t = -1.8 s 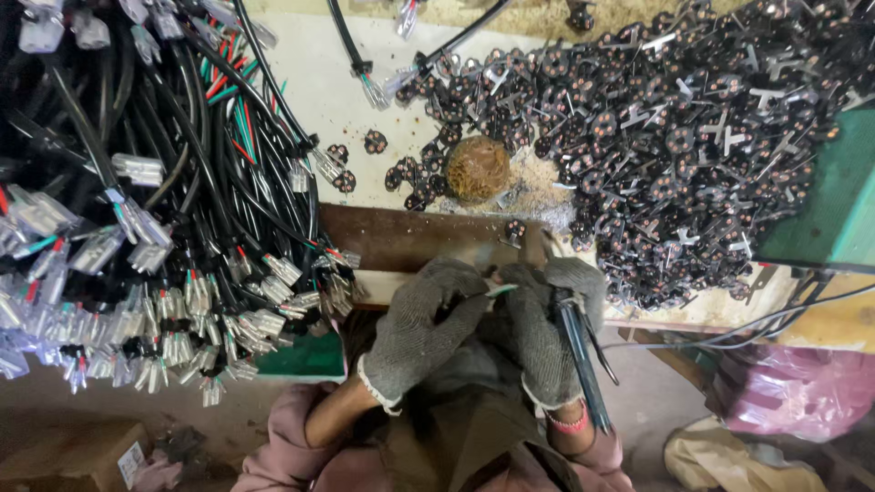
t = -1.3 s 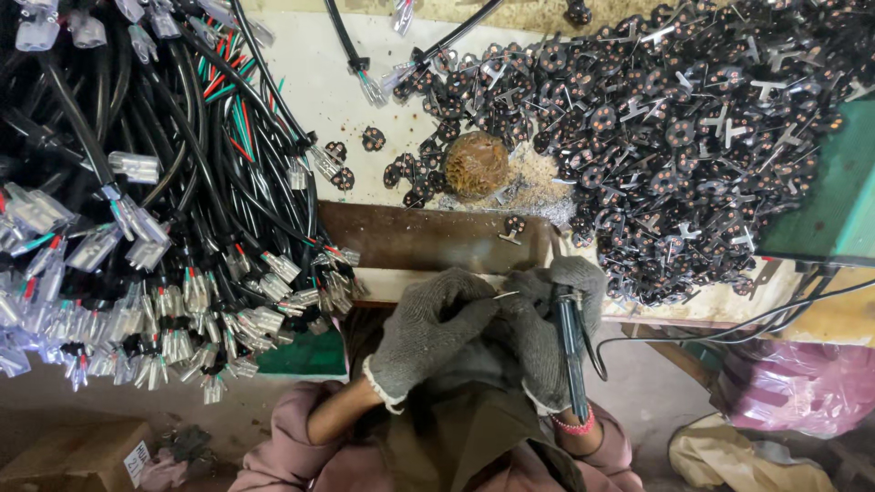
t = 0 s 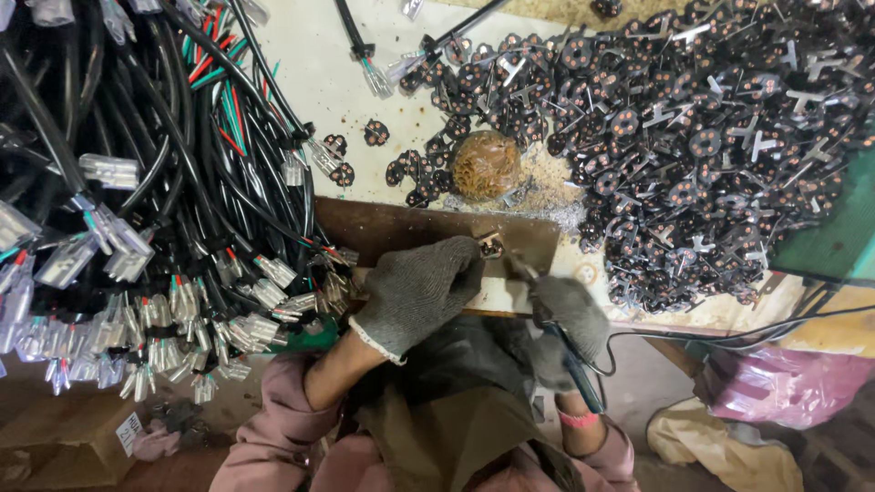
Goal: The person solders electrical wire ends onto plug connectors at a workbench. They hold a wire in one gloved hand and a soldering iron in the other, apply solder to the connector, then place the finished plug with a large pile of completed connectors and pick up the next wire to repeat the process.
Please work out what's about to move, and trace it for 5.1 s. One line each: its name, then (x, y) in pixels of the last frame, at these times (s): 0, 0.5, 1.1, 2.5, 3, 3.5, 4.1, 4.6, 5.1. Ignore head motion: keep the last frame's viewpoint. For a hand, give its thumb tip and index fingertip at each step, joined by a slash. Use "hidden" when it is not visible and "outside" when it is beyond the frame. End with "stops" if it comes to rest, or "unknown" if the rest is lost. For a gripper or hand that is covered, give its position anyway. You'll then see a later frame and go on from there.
blue-handled soldering iron: (555, 332) (532, 337) (537, 334) (531, 330) (538, 337) (549, 315) (565, 328) (545, 331) (557, 326)
left hand: (474, 271)/(468, 264) (482, 269)/(477, 261) (485, 276)/(488, 252) (483, 273)/(483, 252) (489, 275)/(483, 259) (466, 251)/(453, 260) (482, 265)/(475, 257) (486, 264)/(476, 251) (487, 271)/(471, 255)
right hand: (516, 307)/(538, 287) (506, 316)/(523, 298) (506, 317)/(522, 298) (500, 320)/(517, 300) (506, 320)/(520, 303) (529, 295)/(537, 276) (544, 296)/(552, 285) (499, 288)/(522, 272) (506, 302)/(519, 283)

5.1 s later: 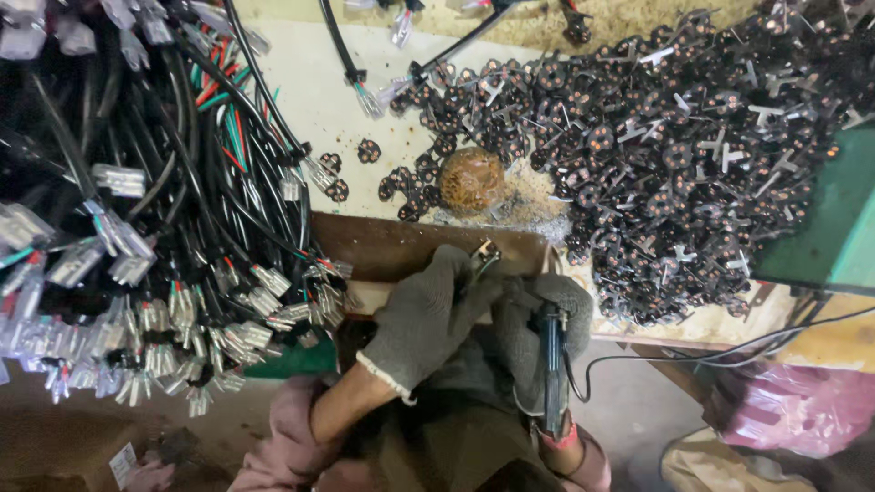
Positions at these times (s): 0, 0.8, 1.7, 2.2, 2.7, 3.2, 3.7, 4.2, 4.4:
blue-handled soldering iron: (552, 342) (560, 336) (576, 327) (541, 337) (530, 332) (531, 330) (556, 349) (532, 356) (534, 359)
black cable with red and green leads: (472, 275) (468, 293) (432, 196) (466, 293) (479, 279) (480, 279) (480, 275) hidden hidden
round black connector with metal tab: (487, 253) (464, 255) (408, 156) (457, 257) (486, 267) stops
left hand: (481, 286)/(465, 271) (467, 305)/(466, 298) (430, 217)/(429, 207) (468, 303)/(460, 293) (472, 287)/(474, 268) (471, 286)/(467, 273) (473, 285)/(471, 270) (482, 304)/(479, 282) (481, 308)/(479, 287)
right hand: (501, 318)/(513, 299) (511, 297)/(517, 284) (531, 278)/(546, 273) (506, 295)/(516, 274) (497, 287)/(517, 273) (488, 290)/(498, 262) (519, 322)/(527, 296) (502, 339)/(514, 321) (508, 337)/(518, 322)

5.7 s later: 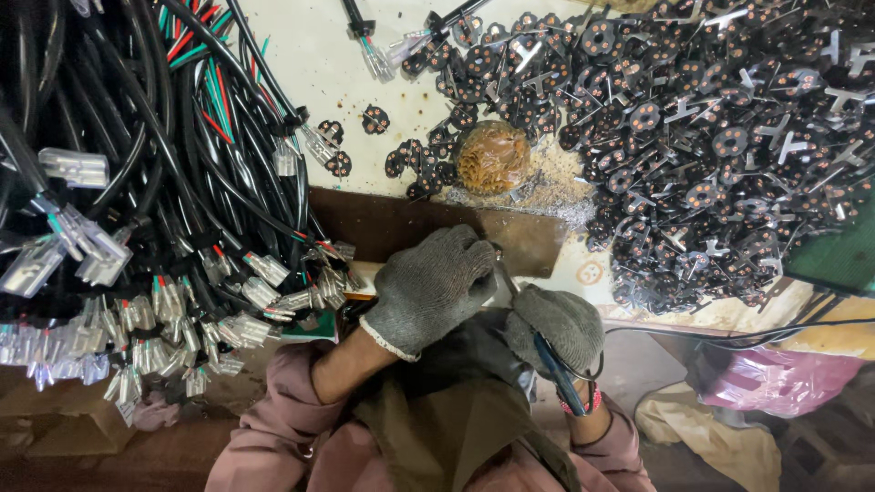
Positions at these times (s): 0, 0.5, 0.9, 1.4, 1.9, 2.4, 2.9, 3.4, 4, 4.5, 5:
blue-handled soldering iron: (539, 339) (538, 339) (546, 328) (552, 337) (542, 338) (611, 321) (595, 214) (574, 314) (554, 296) (532, 308) (565, 341)
round black connector with metal tab: (496, 253) (496, 252) (496, 248) (498, 254) (495, 251) (497, 247) (468, 244) (466, 241) (465, 244) (464, 244) (486, 250)
left hand: (489, 281)/(487, 261) (494, 286)/(487, 266) (491, 281)/(489, 261) (495, 285)/(489, 267) (494, 285)/(490, 258) (483, 266)/(484, 252) (461, 262)/(460, 254) (456, 253)/(452, 251) (456, 258)/(447, 257) (461, 266)/(453, 262) (478, 265)/(476, 255)
right hand: (510, 323)/(523, 303) (512, 320)/(526, 300) (518, 312)/(531, 291) (516, 321)/(529, 301) (515, 317)/(526, 298) (597, 297)/(593, 288) (556, 170)/(598, 151) (545, 258)/(564, 250) (521, 245)/(553, 236) (519, 271)/(506, 252) (553, 301)/(559, 282)

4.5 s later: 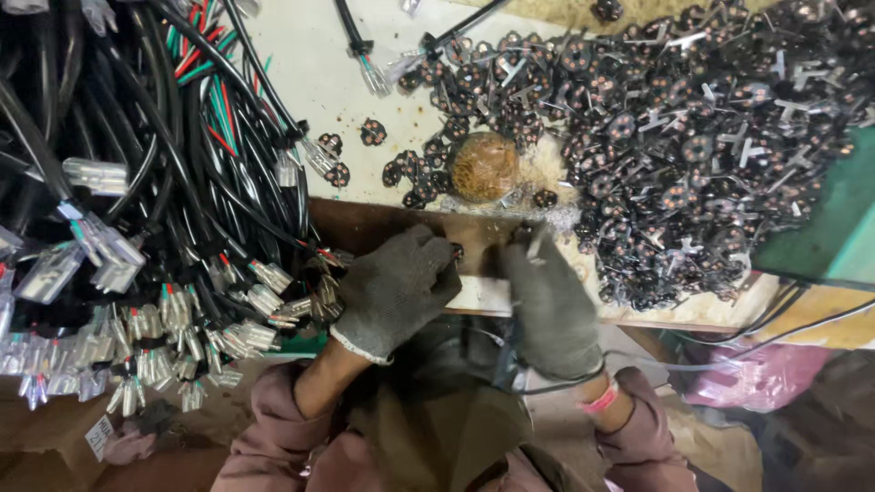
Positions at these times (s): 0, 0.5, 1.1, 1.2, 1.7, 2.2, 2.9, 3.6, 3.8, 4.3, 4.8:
blue-handled soldering iron: (522, 312) (554, 342) (545, 308) (569, 312) (592, 293) (581, 300) (563, 365) (567, 321) (564, 316) (552, 319) (557, 323)
black cable with red and green leads: hidden hidden (461, 271) (440, 284) hidden hidden hidden hidden hidden hidden hidden
round black connector with metal tab: (455, 251) (477, 256) (488, 257) (470, 270) hidden hidden hidden hidden hidden hidden hidden
black cable with red and green leads: hidden hidden hidden hidden hidden hidden (479, 268) (493, 286) (476, 294) (484, 292) (495, 292)
left hand: (453, 273)/(445, 268) (470, 271)/(468, 261) (449, 294)/(449, 265) (431, 308)/(433, 278) (578, 305)/(613, 252) (343, 193)/(273, 131) (465, 285)/(463, 276) (474, 308)/(476, 292) (461, 299)/(464, 288) (473, 307)/(477, 292) (485, 300)/(484, 297)
right hand: (508, 276)/(495, 258) (542, 304)/(546, 285) (508, 268)/(527, 255) (530, 269)/(552, 258) (534, 278)/(540, 272) (561, 265)/(573, 256) (542, 304)/(560, 292) (499, 299)/(510, 280) (496, 291)/(514, 276) (497, 296)/(538, 268) (513, 283)/(528, 270)

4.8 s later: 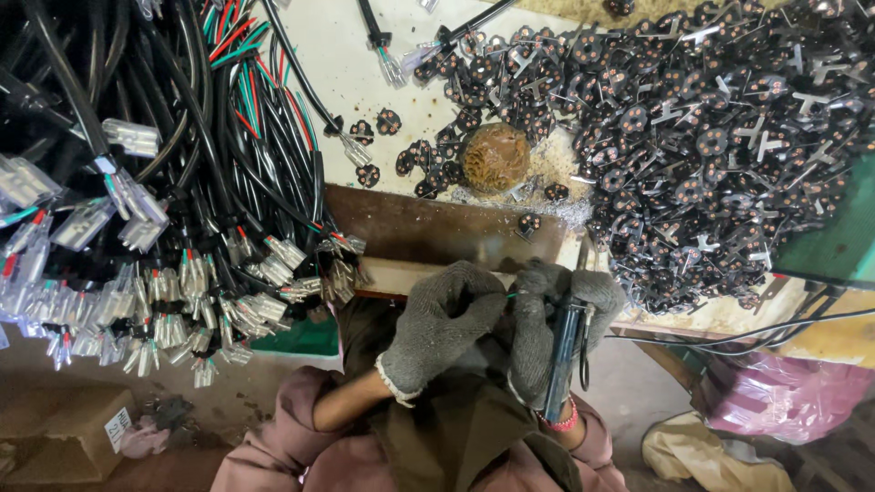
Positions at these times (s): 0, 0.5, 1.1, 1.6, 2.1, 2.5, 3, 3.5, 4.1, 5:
blue-handled soldering iron: (570, 328) (552, 299) (556, 321) (548, 334) (544, 331) (549, 324) (549, 329) (552, 333) (547, 331) (581, 321)
round black connector with metal tab: (529, 223) (516, 238) (494, 246) (494, 245) (496, 246) (498, 241) (499, 242) (498, 248) (496, 245) (503, 251)
black cable with red and green leads: (507, 294) (472, 194) (482, 246) hidden hidden hidden hidden hidden hidden hidden
left hand: (496, 300)/(495, 297) (489, 212)/(464, 203) (479, 261)/(469, 259) (480, 265)/(476, 258) (488, 268)/(485, 258) (488, 266)/(488, 247) (486, 262)/(486, 252) (492, 267)/(489, 258) (488, 265)/(480, 266) (495, 267)/(491, 259)
right hand: (526, 286)/(542, 274) (511, 254)/(538, 239) (522, 289)/(532, 282) (529, 326)/(544, 300) (516, 313)/(527, 295) (517, 309)/(527, 291) (519, 314)/(529, 293) (525, 314)/(534, 291) (515, 311)/(525, 292) (584, 296)/(576, 307)

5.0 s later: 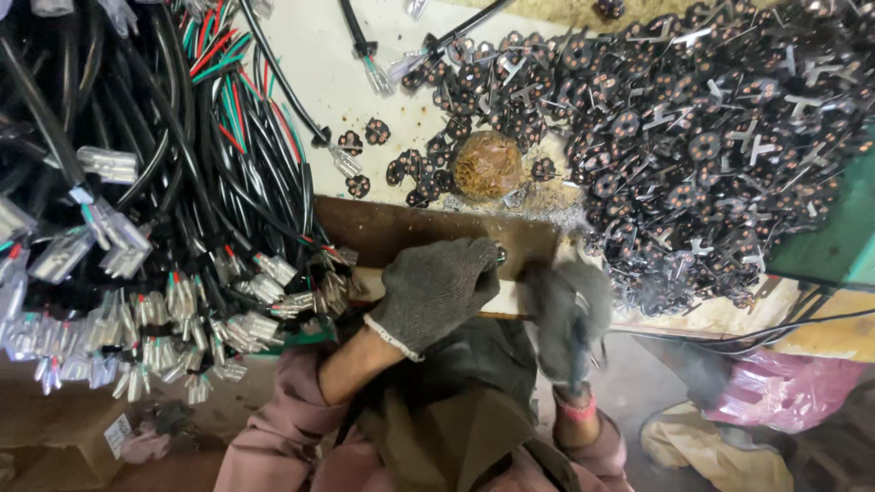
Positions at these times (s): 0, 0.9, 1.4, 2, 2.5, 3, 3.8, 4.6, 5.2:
blue-handled soldering iron: (577, 321) (562, 337) (557, 326) (556, 312) (559, 318) (574, 316) (536, 310) stops
round black connector with metal tab: (498, 254) (496, 249) (493, 256) (483, 247) (501, 255) (421, 149) (491, 254) stops
black cable with red and green leads: hidden (498, 287) (487, 282) (480, 275) (500, 282) (444, 192) (486, 284) (490, 261) (489, 259)
left hand: (490, 270)/(486, 263) (495, 267)/(485, 258) (479, 292)/(478, 279) (477, 284)/(474, 273) (491, 291)/(488, 282) (435, 217)/(438, 194) (477, 291)/(480, 279) (485, 266)/(483, 248) (482, 269)/(480, 251)
right hand: (579, 296)/(572, 307) (511, 316)/(528, 302) (495, 296)/(534, 276) (514, 273)/(523, 252) (513, 287)/(513, 267) (533, 280)/(564, 278) (506, 282)/(525, 259) (494, 278)/(509, 248) (489, 277)/(517, 251)

